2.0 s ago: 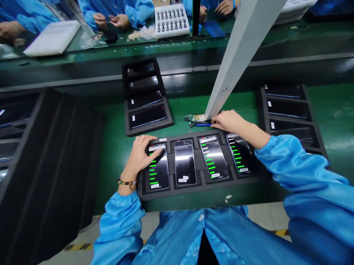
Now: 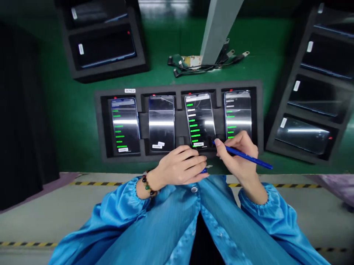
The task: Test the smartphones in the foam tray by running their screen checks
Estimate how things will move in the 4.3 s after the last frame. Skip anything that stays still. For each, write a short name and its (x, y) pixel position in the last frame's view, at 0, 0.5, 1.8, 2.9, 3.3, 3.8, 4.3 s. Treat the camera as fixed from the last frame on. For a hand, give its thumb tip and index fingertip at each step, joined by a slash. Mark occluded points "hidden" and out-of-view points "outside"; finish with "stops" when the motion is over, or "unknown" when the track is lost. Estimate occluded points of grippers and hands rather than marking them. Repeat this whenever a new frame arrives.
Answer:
blue stylus pen: (243, 155) (232, 156) (290, 156) (291, 156) (270, 154) (135, 173) (131, 171)
blue pen cap: (204, 171) (200, 169) (206, 170) (206, 168) (148, 156) (94, 145) (92, 145)
left hand: (207, 175)/(206, 166) (208, 174)/(203, 167) (208, 169)/(208, 165) (207, 167)/(208, 164) (74, 129)/(88, 138) (93, 139)/(103, 144) (93, 140)/(102, 145)
right hand: (215, 143)/(226, 149) (214, 141)/(224, 154) (264, 138)/(274, 154) (260, 138)/(273, 154) (261, 129)/(265, 137) (134, 158)/(146, 169) (136, 154)/(144, 166)

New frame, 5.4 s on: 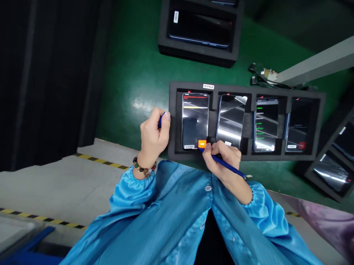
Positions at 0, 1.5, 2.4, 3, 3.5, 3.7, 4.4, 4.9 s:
blue stylus pen: (222, 163) outside (325, 116) stops
blue pen cap: (161, 119) outside (329, 103) stops
left hand: (167, 115)/(167, 122) (230, 128)/(228, 110) (199, 125)/(191, 95) (183, 107)/(176, 89) (186, 103)/(181, 91) (212, 118)/(214, 104) (254, 122)/(256, 111) (173, 106)/(169, 91)
right hand: (207, 146)/(217, 161) (330, 148)/(337, 147) (319, 162)/(319, 147) (312, 157)/(311, 146) (306, 150)/(304, 134) (312, 158)/(308, 143) (293, 167)/(287, 154) (279, 159)/(275, 146)

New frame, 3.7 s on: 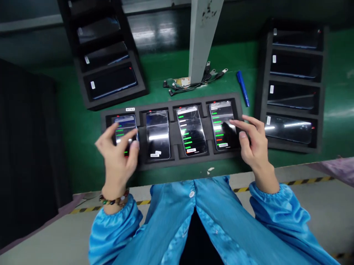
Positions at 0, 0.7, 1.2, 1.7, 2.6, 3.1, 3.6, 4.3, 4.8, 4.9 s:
left hand: (141, 143)/(140, 130) (170, 131)/(174, 120) (107, 149)/(104, 138) (121, 152)/(108, 137) (141, 109)/(140, 106) (99, 131)/(92, 119) (111, 139)/(104, 126) stops
right hand: (241, 134)/(232, 122) (231, 149)/(221, 140) (215, 147)/(206, 138) (239, 134)/(234, 122) (235, 133)/(234, 117) (237, 135)/(234, 120) (210, 97)/(212, 89) (180, 113)/(180, 100) (204, 150)/(191, 142) (202, 159)/(187, 153)

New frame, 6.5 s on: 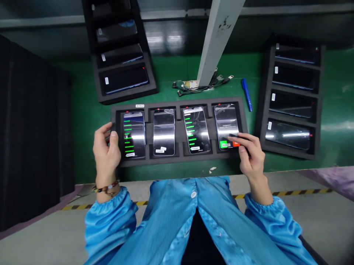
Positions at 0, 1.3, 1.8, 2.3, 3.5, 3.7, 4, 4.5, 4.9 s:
left hand: (115, 133)/(110, 123) (119, 139)/(127, 134) (122, 135)/(129, 127) (123, 133)/(127, 124) (126, 142)/(114, 127) (128, 140)/(114, 125) (126, 138)/(118, 125) (130, 141)/(132, 131) (130, 140)/(129, 129)
right hand: (239, 148)/(231, 139) (206, 133)/(195, 126) (206, 126)/(197, 117) (242, 145)/(233, 138) (219, 142)/(210, 133) (233, 136)/(226, 126) (241, 132)/(232, 125) (210, 137)/(199, 128) (238, 121)/(234, 111)

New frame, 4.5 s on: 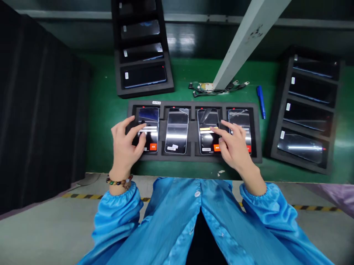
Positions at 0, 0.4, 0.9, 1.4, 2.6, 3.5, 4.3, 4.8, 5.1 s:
blue-edged smartphone: (148, 130) (148, 130) (151, 129) (128, 131) (145, 128) stops
left hand: (145, 135)/(147, 125) (145, 134)/(145, 123) (161, 122)/(155, 99) (142, 128)/(105, 105) (138, 122)/(125, 108) (133, 128)/(125, 117) (129, 131)/(121, 121) (136, 143)/(124, 130) (135, 134)/(126, 122)
right hand: (224, 139)/(213, 129) (254, 127)/(250, 117) (229, 120)/(241, 106) (227, 119)/(234, 106) (197, 122)/(198, 110) (203, 118)/(208, 103) (213, 160)/(205, 149) (205, 152)/(196, 143) (257, 143)/(258, 132)

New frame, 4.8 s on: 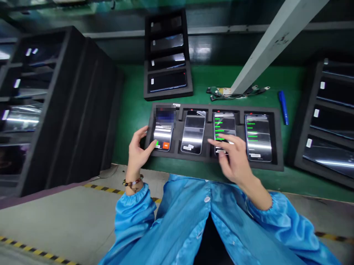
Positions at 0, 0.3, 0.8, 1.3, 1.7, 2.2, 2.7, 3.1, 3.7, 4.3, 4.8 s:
black-screened smartphone: (258, 137) (258, 137) (258, 137) (258, 137) (258, 137) (258, 137) (258, 137) (255, 132) (254, 132) (254, 133) (258, 130)
left hand: (156, 141)/(147, 128) (156, 132)/(149, 121) (156, 126)/(156, 117) (219, 133)/(226, 126) (178, 123)/(181, 112) (156, 132)/(150, 121) (174, 123)/(165, 105) (175, 117)/(170, 99) (175, 117)/(172, 104) (173, 120)/(167, 100) (174, 119)/(169, 102)
right hand: (221, 153)/(213, 143) (278, 148)/(279, 136) (269, 145)/(264, 134) (277, 150)/(269, 139) (255, 150)/(247, 139) (232, 148)/(224, 138) (275, 134)/(272, 122) (266, 128)/(267, 121) (268, 131)/(266, 126) (269, 132)/(270, 127) (235, 130)/(236, 122)

